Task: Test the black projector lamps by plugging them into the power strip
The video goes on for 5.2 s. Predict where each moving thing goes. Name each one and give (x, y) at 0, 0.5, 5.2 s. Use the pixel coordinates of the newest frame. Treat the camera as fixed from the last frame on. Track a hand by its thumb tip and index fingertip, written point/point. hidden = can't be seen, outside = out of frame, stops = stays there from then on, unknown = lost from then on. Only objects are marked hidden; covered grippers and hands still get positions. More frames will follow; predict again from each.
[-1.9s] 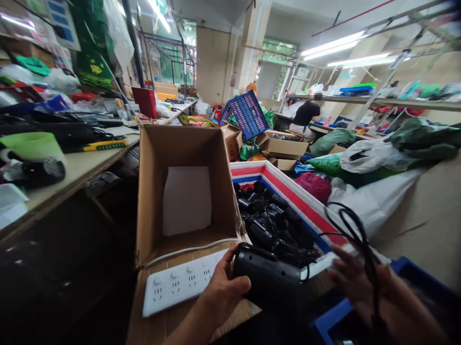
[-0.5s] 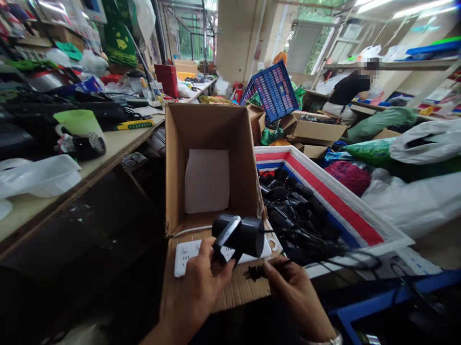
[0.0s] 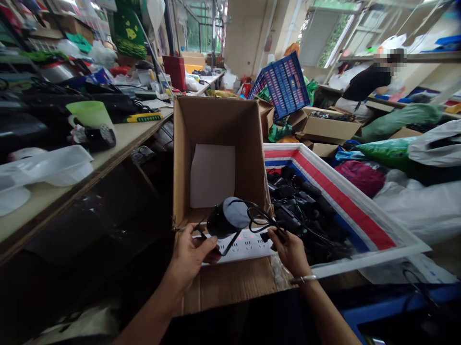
black projector lamp with cord: (227, 218) (228, 215) (239, 227)
left hand: (219, 235)/(205, 229) (216, 234)/(204, 227) (227, 245)/(221, 233)

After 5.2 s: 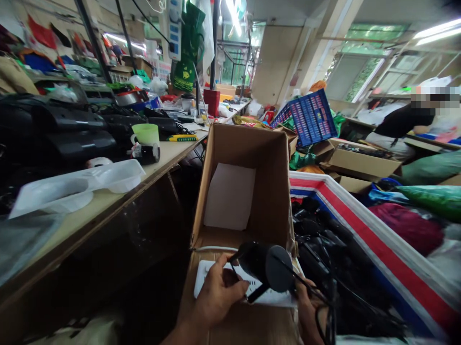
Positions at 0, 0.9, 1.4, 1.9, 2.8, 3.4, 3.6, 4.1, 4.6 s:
black projector lamp with cord: (265, 265) (301, 316) outside outside outside outside outside outside outside
left hand: (252, 284)/(243, 267) outside/(294, 326) outside/(300, 309) outside outside outside outside outside outside

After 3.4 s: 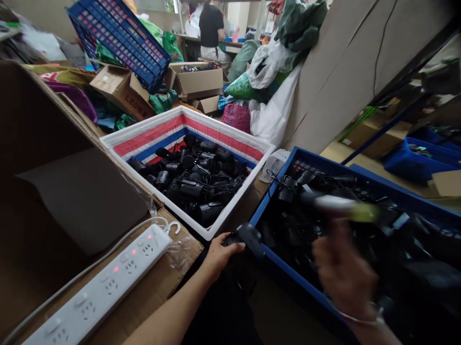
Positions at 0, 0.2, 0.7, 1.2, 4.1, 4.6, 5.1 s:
black projector lamp with cord: (246, 241) (247, 246) (232, 260) (225, 261) hidden hidden hidden
small mallet with yellow tip: (342, 211) (278, 235) (270, 231) (265, 231) hidden hidden (266, 235)
black projector lamp with cord: hidden hidden hidden hidden (191, 190) (191, 190) (126, 182)
left hand: (242, 246)/(238, 238) (243, 249)/(235, 237) (219, 255)/(234, 260) (208, 259)/(238, 265) unknown
right hand: (303, 246)/(303, 224) (293, 255)/(284, 237) (282, 244)/(279, 236) (274, 248)/(270, 231) (232, 195)/(234, 194) (206, 179)/(209, 177) (156, 121)/(181, 140)

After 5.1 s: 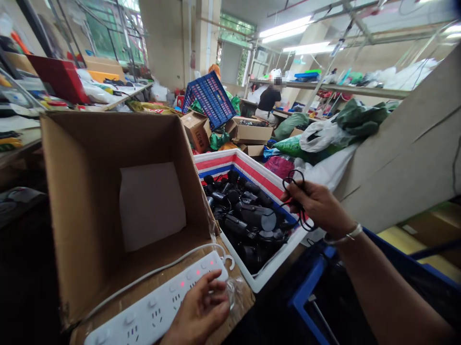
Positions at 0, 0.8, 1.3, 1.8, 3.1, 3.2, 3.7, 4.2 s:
black projector lamp with cord: (258, 218) hidden (269, 341) outside hidden hidden hidden hidden
right hand: (289, 183)/(287, 195) (434, 286)/(444, 274) outside/(263, 291) outside/(268, 303) unknown

